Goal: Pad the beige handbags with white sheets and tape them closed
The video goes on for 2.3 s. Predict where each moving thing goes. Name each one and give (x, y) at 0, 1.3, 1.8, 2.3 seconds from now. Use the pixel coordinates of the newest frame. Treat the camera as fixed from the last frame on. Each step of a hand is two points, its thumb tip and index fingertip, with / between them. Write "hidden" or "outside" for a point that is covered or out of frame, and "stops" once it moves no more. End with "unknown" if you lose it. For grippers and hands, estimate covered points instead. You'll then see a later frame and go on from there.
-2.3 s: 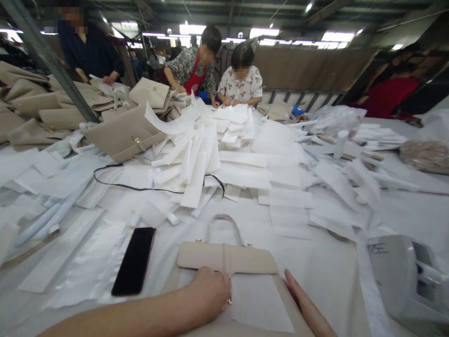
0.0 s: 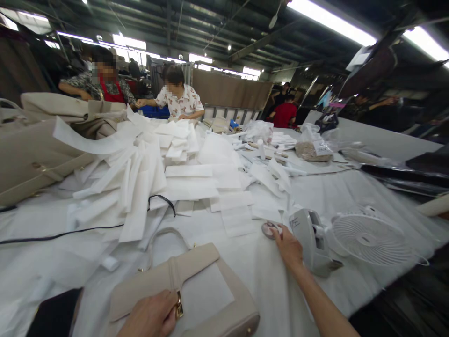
beige handbag with gold clasp: (182, 301) (229, 287) stops
small round tape roll: (271, 229) (279, 233) stops
left hand: (172, 306)/(175, 313) (231, 259)/(222, 276) unknown
right hand: (275, 231)/(278, 228) (282, 245)/(280, 249) unknown

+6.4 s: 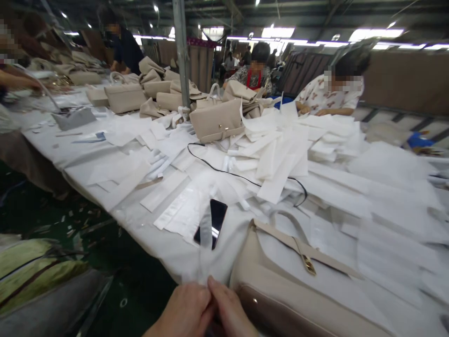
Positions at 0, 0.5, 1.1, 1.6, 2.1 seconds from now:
beige handbag with gold clasp: (302, 286) (302, 286) (295, 287) (291, 266) (281, 267)
clear plastic strip: (206, 239) (211, 233) (222, 215) (263, 227) (266, 222)
left hand: (214, 302)/(210, 311) (217, 269)/(216, 241) (247, 271)/(249, 243) (264, 238)/(272, 224) (264, 219)/(279, 222)
right hand: (210, 277)/(204, 290) (272, 271)/(269, 268) (301, 238)/(289, 230) (311, 252)/(290, 237) (288, 249)/(271, 236)

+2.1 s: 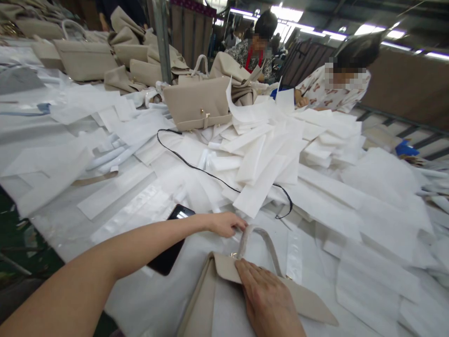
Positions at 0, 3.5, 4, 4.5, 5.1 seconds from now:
beige handbag with gold clasp: (242, 304) hidden (238, 297) (250, 328) outside
left hand: (233, 234)/(250, 240) (230, 262)/(246, 244) (230, 244)/(241, 241) (156, 333)/(161, 312) outside

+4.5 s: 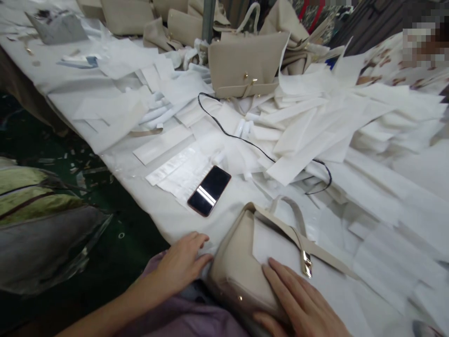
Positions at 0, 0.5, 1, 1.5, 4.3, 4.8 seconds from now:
beige handbag with gold clasp: (278, 266) (295, 288) (295, 293) (283, 285) (332, 279) (296, 293)
left hand: (208, 250)/(208, 240) (202, 295)/(205, 294) outside (266, 210)/(255, 218) (311, 211)/(301, 198) (312, 200)/(301, 180)

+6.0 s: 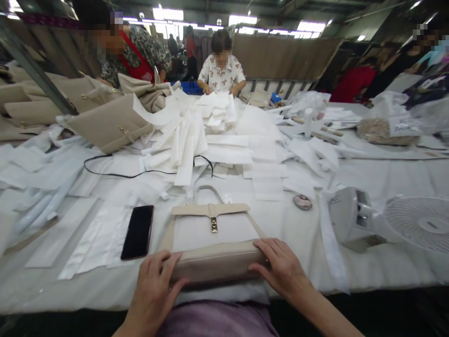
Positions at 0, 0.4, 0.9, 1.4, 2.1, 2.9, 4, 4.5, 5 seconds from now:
beige handbag with gold clasp: (214, 243) (211, 232) (210, 232) (211, 228) (214, 227) (214, 229) (212, 228) (217, 234) (212, 223)
left hand: (181, 269)/(180, 249) (182, 257)/(182, 242) (195, 265)/(205, 238) (193, 250)/(204, 237) (200, 251)/(211, 238) (154, 250)/(175, 238) (155, 250)/(165, 239) (180, 255)/(190, 244) (221, 243)/(234, 230)
right hand: (252, 257)/(252, 240) (246, 251)/(247, 234) (244, 253)/(241, 238) (240, 245)/(236, 235) (245, 244)/(230, 238) (257, 242)/(245, 229) (263, 240)/(253, 231) (275, 245)/(253, 227) (272, 244)/(253, 230)

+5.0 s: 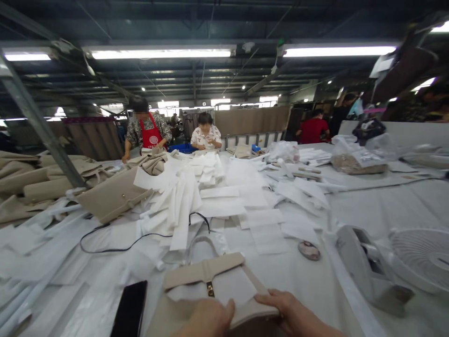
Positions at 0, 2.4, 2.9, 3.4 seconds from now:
beige handbag with gold clasp: (210, 298) (231, 295) (233, 293) (218, 300)
right hand: (280, 321)/(255, 301) (283, 314)/(272, 304) (282, 317)/(272, 306) (283, 318)/(278, 328)

